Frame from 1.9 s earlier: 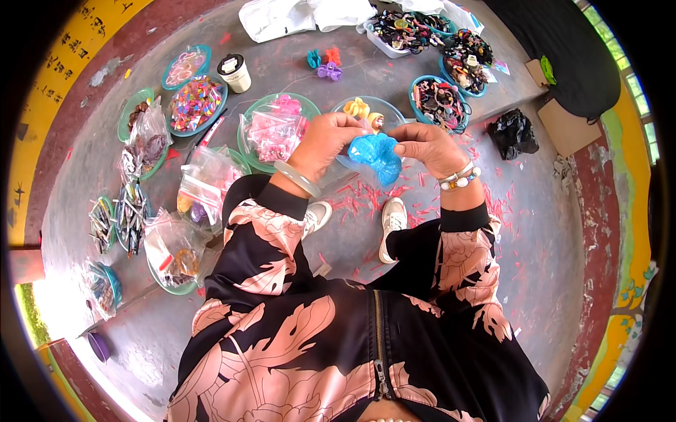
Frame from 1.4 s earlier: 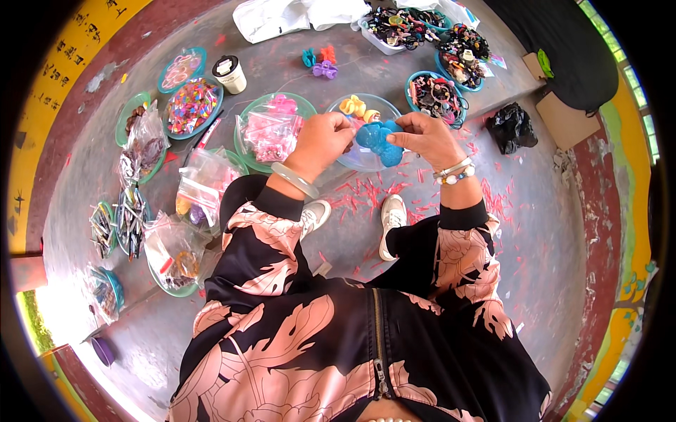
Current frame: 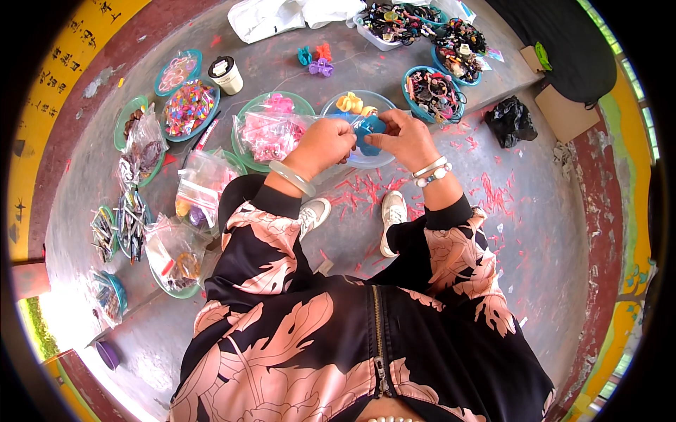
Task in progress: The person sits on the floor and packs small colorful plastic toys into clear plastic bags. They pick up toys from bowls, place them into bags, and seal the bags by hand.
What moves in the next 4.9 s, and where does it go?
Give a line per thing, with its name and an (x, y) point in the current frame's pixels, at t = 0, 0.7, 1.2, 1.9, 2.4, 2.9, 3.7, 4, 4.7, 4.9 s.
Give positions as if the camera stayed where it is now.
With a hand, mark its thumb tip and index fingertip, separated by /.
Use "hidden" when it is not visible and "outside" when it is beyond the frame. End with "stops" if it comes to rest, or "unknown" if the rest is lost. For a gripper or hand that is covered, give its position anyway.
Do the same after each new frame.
clear zip bag of blue toys: (365, 135) (353, 111) (351, 104) (356, 100) (352, 105) (354, 114) (359, 82) (359, 83) (346, 89) (361, 105)
left hand: (353, 137)/(350, 148) (358, 147)/(354, 148) (380, 146)/(376, 151) (368, 114)/(352, 106) (359, 115)/(353, 113) (357, 122)/(351, 120) (367, 113)/(358, 120) (361, 98)/(358, 93) (348, 107)/(353, 102) (358, 119)/(363, 119)
right hand: (369, 140)/(381, 122) (381, 114)/(380, 118) (383, 106)/(386, 113) (367, 127)/(387, 104) (364, 133)/(383, 109) (367, 132)/(379, 107) (400, 100)/(391, 98) (385, 103)/(377, 97) (392, 102)/(406, 83) (395, 106)/(393, 98)

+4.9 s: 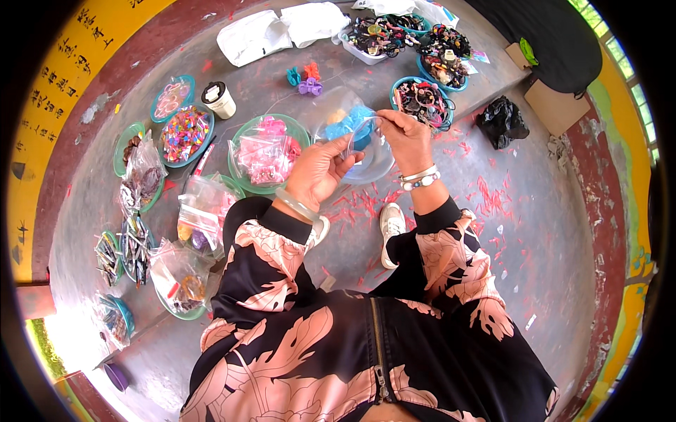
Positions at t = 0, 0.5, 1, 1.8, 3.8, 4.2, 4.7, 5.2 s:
clear zip bag of blue toys: (348, 124) (359, 144) (354, 149) (357, 124) (357, 116) (361, 113) (356, 130) (356, 124)
left hand: (345, 138)/(350, 138) (350, 147)/(347, 143) (329, 132)/(335, 128) (354, 139)/(357, 132) (356, 140)/(353, 123) (335, 127)/(338, 124) (333, 129)/(336, 126) (341, 131)/(344, 127)
right hand: (380, 122)/(378, 115) (381, 128)/(379, 123) (391, 123)/(386, 123) (418, 103)/(409, 98) (376, 129)/(369, 119) (378, 125)/(374, 118) (369, 143)/(364, 132) (369, 137)/(365, 127)

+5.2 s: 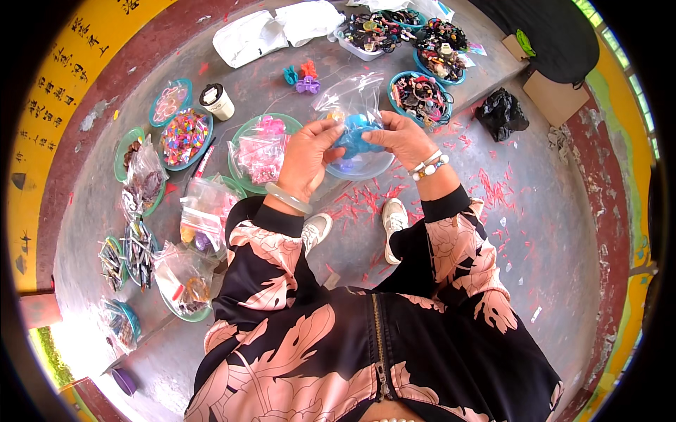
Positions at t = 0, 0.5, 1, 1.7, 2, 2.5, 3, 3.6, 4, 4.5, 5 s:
clear zip bag of blue toys: (354, 120) (365, 131) (374, 129) (350, 132) (349, 135) (350, 142) (346, 153) (351, 159) (350, 159) (358, 150) (358, 152)
left hand: (339, 128)/(342, 123) (341, 127)/(346, 129) (346, 126)/(347, 122) (314, 113)/(325, 110) (314, 114)/(325, 111) (336, 128)/(336, 113) (342, 130)/(345, 128) (350, 139)/(353, 135) (345, 133)/(349, 133) (341, 128)/(342, 127) (336, 133)/(336, 131)
right hand: (367, 132)/(363, 122) (392, 103)/(388, 107) (406, 100)/(400, 98) (395, 104)/(387, 96) (381, 117)/(378, 104) (384, 118)/(379, 111) (371, 130)/(366, 124) (363, 138)/(361, 132) (368, 134)/(364, 126) (381, 122)/(378, 118) (380, 124)/(377, 121)

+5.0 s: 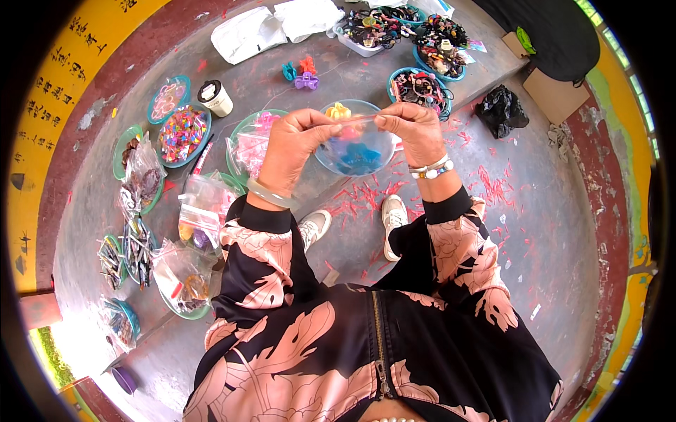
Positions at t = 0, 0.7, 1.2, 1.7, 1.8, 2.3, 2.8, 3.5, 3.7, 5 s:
clear zip bag of blue toys: (357, 148) (364, 157) (361, 152) (356, 155) (352, 157) (352, 158) (359, 142) (358, 139) (347, 147) (343, 150)
left hand: (335, 129)/(335, 126) (348, 145)/(350, 139) (344, 143)/(342, 140) (348, 143)/(346, 140) (350, 144)/(348, 141) (348, 141)/(347, 140) (329, 127)/(329, 126) (340, 121)/(343, 115) (345, 128)/(347, 124) (337, 123)/(339, 125)
right hand: (380, 119)/(377, 117) (361, 138)/(360, 134) (367, 130)/(364, 125) (362, 134)/(359, 129) (360, 135)/(356, 130) (358, 137)/(356, 132) (387, 114)/(385, 113) (385, 113)/(384, 111) (377, 129)/(374, 122) (367, 137)/(366, 133)

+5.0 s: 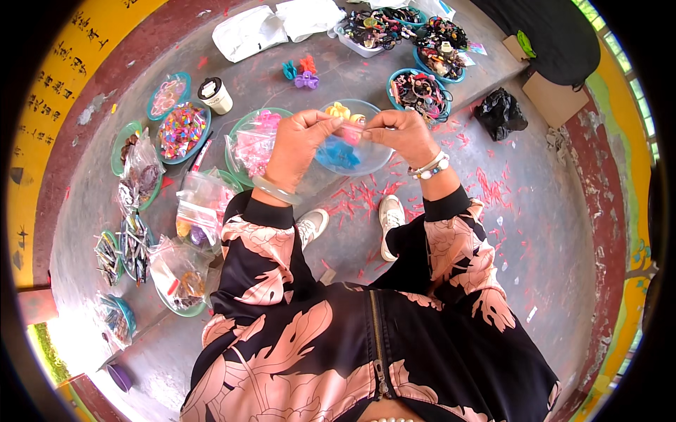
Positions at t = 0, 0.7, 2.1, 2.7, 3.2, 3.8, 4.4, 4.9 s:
clear zip bag of blue toys: (342, 148) (370, 125) (282, 131) (274, 121) (265, 139) (273, 151) (277, 144) (278, 148)
left hand: (337, 121)/(339, 123) (339, 120)/(344, 113) (277, 112)/(278, 112) (252, 118)/(254, 117) (246, 163)/(246, 157) (244, 148)/(246, 146) (284, 156)/(271, 135) (288, 156)/(270, 137)
right hand: (366, 135)/(366, 132) (405, 102)/(400, 98) (390, 103)/(381, 102) (373, 109)/(364, 113) (357, 115)/(348, 120) (358, 120)/(351, 126) (352, 128)/(347, 133) (350, 134)/(347, 139)

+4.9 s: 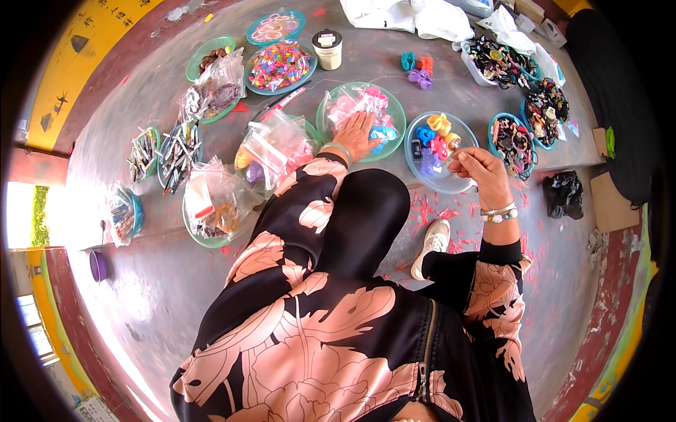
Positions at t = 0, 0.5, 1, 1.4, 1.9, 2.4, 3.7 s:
stack of empty clear zip bags: (271, 147) (271, 147) (266, 141) (262, 132) (275, 98) (473, 131) (476, 151)
left hand: (379, 139)/(369, 113) (262, 160)/(263, 162) (260, 151)/(258, 154) (248, 135)/(251, 139) (270, 89)/(277, 88) (461, 127)/(459, 124) (463, 143)/(461, 141)
right hand: (463, 155)/(456, 157) (464, 154)/(456, 155) (461, 156)/(454, 159) (459, 158)/(453, 162) (459, 160)/(452, 163) (479, 149)/(480, 141) (488, 146)/(483, 143)

